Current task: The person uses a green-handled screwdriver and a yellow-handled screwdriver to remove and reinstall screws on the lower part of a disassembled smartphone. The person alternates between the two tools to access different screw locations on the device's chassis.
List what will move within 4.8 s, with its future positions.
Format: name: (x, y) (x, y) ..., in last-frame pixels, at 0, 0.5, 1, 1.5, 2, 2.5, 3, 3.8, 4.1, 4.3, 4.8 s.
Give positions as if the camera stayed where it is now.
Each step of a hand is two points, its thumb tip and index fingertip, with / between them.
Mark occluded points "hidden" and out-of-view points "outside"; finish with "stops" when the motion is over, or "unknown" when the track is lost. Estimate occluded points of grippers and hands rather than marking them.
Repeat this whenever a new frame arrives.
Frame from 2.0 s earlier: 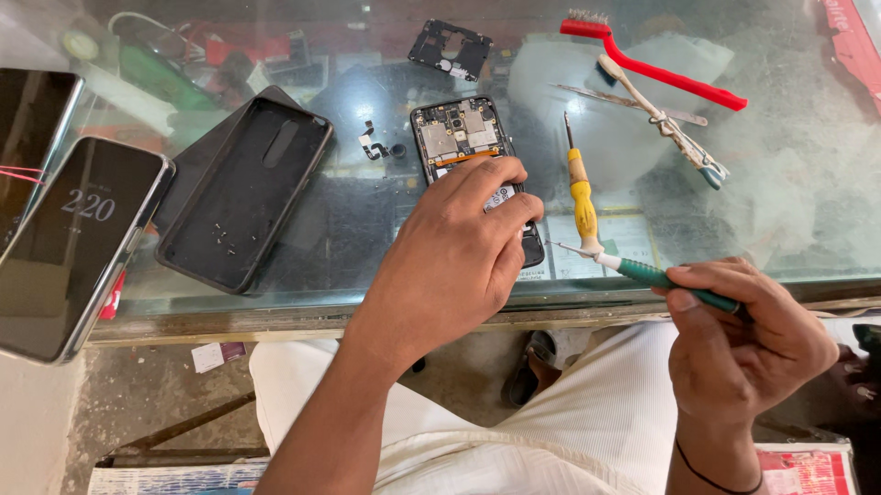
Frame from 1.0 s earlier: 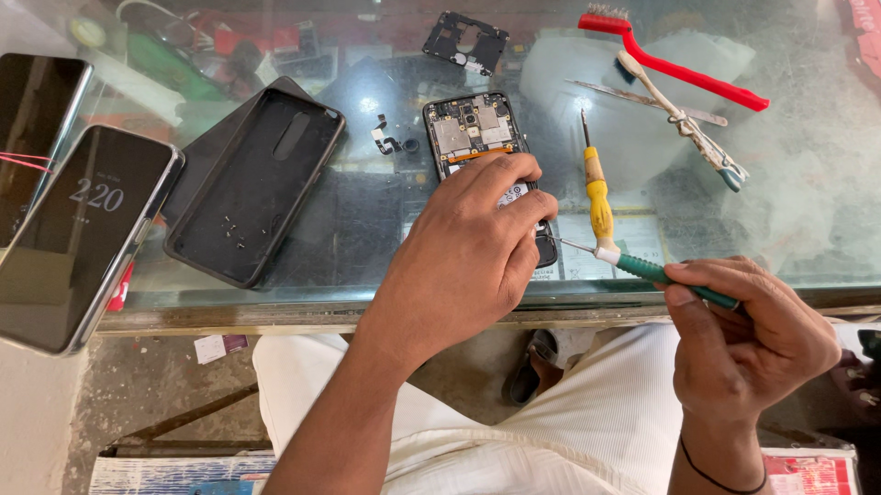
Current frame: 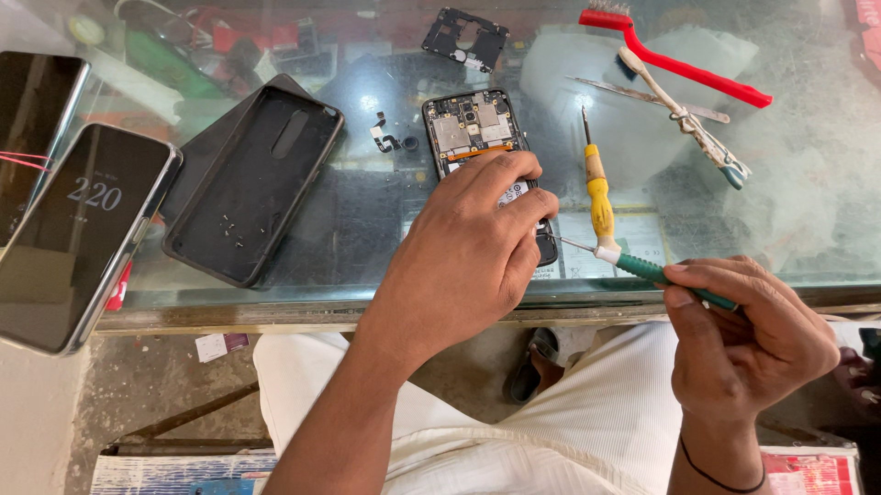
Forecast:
green-handled screwdriver: (650, 271) (650, 270) (650, 271) (649, 272) (653, 269) (674, 240) (703, 217) (672, 188) stops
yellow-handled screwdriver: (597, 184) (597, 184) (597, 184) (597, 184) (597, 184) (597, 184) (597, 184) (597, 184) (653, 169) (709, 177) (708, 150)
left hand: (523, 233)/(542, 210) (524, 234)/(542, 209) (524, 233)/(542, 208) (542, 230)/(544, 211) (541, 233)/(542, 211) (534, 230)/(532, 215) (528, 219)/(540, 192) (528, 267)/(516, 245) (535, 264)/(531, 236) (533, 264)/(528, 233) (529, 264)/(523, 238)
right hand: (671, 278)/(685, 261) (667, 275)/(684, 259) (670, 278)/(684, 263) (671, 282)/(682, 263) (678, 281)/(690, 265) (701, 258)/(706, 250) (712, 244)/(724, 233) (586, 249)/(624, 232) (664, 202)/(677, 184) (744, 192)/(806, 176) (689, 148)/(814, 72)

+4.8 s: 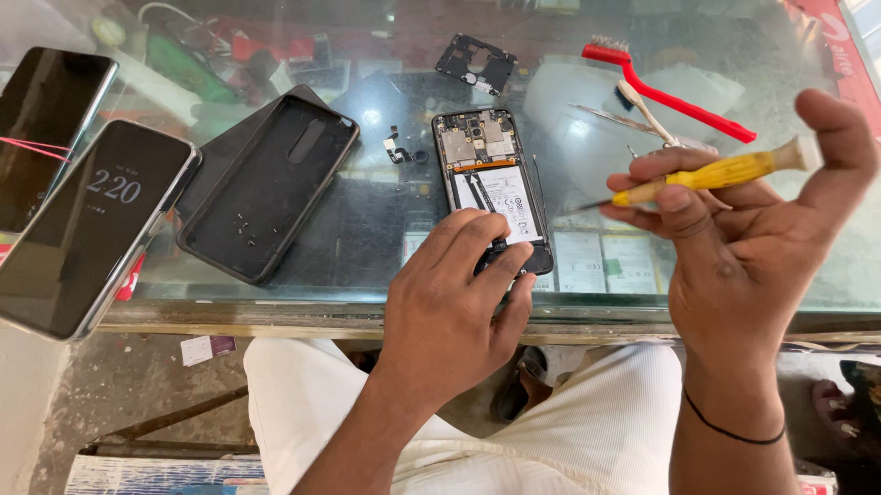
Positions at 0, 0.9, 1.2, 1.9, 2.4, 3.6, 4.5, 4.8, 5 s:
yellow-handled screwdriver: (698, 179) (646, 198) (635, 206) (634, 194) (607, 212) (618, 194) (609, 204) (606, 188) (558, 173)
right hand: (681, 177)/(794, 114) (618, 209)/(717, 152) (593, 214)/(709, 161) (601, 212)/(596, 165) (594, 232)/(580, 203) (593, 222)/(570, 182) (611, 230)/(583, 197) (600, 202)/(593, 122) (569, 197)/(591, 104)

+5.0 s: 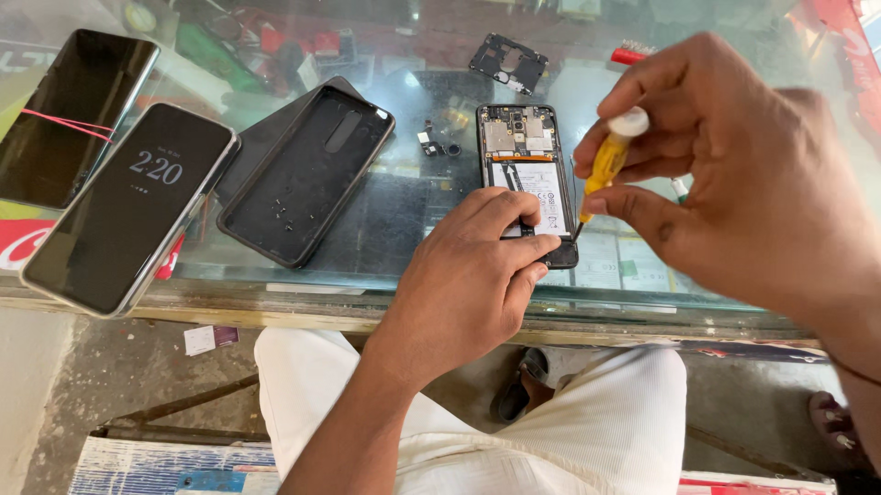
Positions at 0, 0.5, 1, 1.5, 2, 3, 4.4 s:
yellow-handled screwdriver: (604, 168) (664, 182) (651, 197) (675, 197) (660, 204) (659, 214) (665, 217)
right hand: (597, 196)/(624, 105) (629, 206)/(723, 138) (590, 225)/(704, 146) (615, 205)/(656, 172) (633, 236)/(624, 212) (628, 224)/(718, 222) (631, 231)/(677, 220)

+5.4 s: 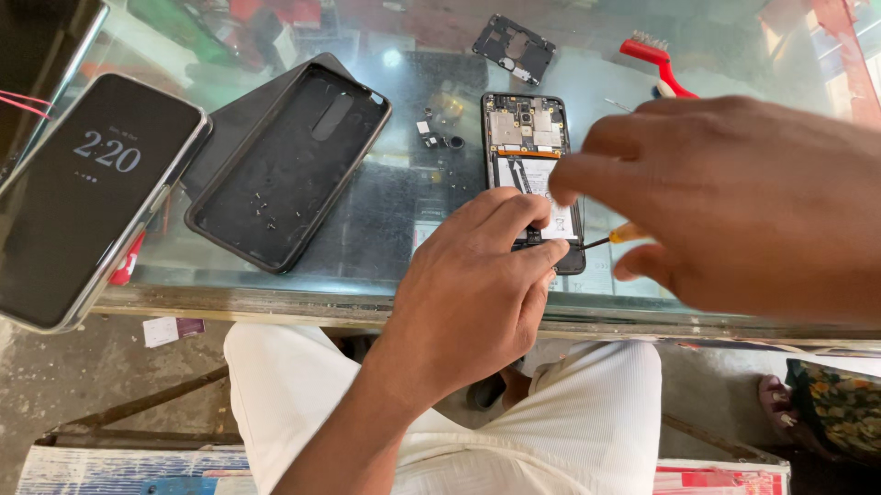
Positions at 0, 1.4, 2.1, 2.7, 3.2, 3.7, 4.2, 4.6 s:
green-handled screwdriver: hidden (695, 207) (680, 217) (644, 286) (640, 281) (628, 292) stops
yellow-handled screwdriver: (663, 224) (681, 233) (626, 204) stops
disassembled smartphone with exposed battery: (531, 183) (529, 179) (508, 180) stops
left hand: (543, 275)/(557, 246) (539, 270)/(554, 245) (514, 268)/(535, 240) (514, 269)/(532, 239) (519, 268)/(534, 240) stops
right hand: (605, 244)/(562, 191) (652, 252)/(656, 224) (649, 224)/(661, 198) (655, 305)/(675, 275) (638, 279)/(656, 259) (641, 296)/(653, 284) stops

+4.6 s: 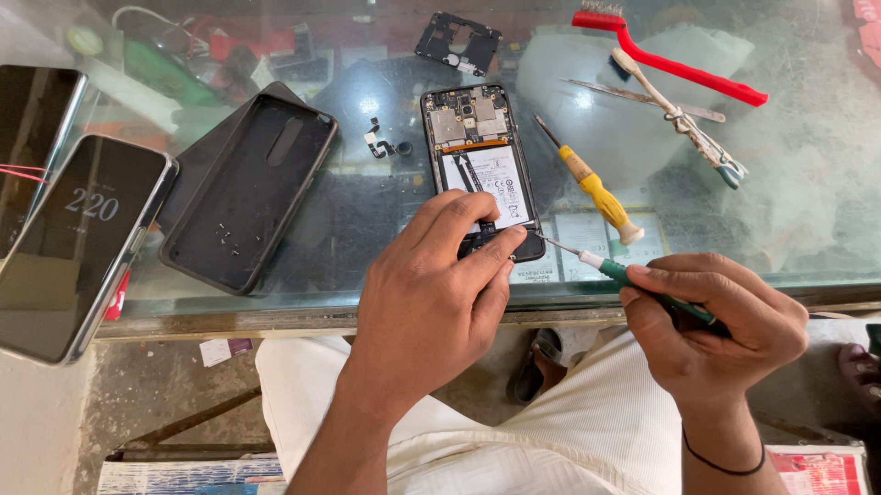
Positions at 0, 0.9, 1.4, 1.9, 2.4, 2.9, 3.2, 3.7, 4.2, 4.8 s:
green-handled screwdriver: (626, 276) (628, 273) (628, 279) (629, 276) (631, 273) (631, 269) (629, 278) (632, 271) (660, 193) (659, 182)
right hand: (642, 276)/(649, 266) (645, 274)/(651, 267) (645, 277)/(656, 268) (645, 277)/(655, 268) (648, 272)/(655, 266) (648, 267)/(654, 268) (643, 276)/(653, 267) (648, 270)/(656, 267) (662, 216)/(669, 194) (631, 222)/(662, 196)

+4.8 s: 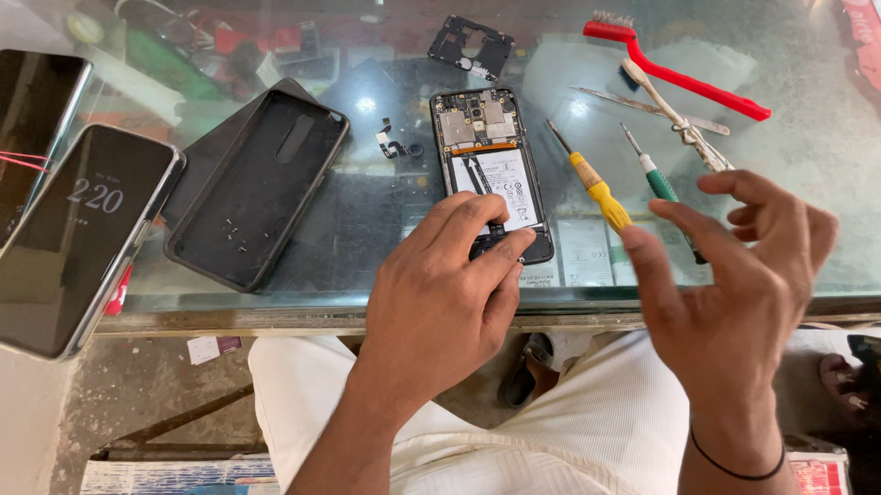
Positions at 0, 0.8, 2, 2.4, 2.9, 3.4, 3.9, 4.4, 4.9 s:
green-handled screwdriver: (663, 191) (663, 191) (663, 191) (663, 191) (663, 191) (663, 191) (693, 164) (652, 267) (647, 262)
yellow-handled screwdriver: (597, 188) (644, 160) (648, 205) (651, 232) (690, 222) (627, 199) stops
right hand: (633, 230)/(664, 205) (657, 143)/(715, 73) (618, 217)/(642, 127) (631, 238)/(647, 176) (677, 236)/(671, 209) (672, 214)/(690, 194) (722, 179)/(725, 196) (670, 264)/(683, 247) (665, 261)/(677, 247)

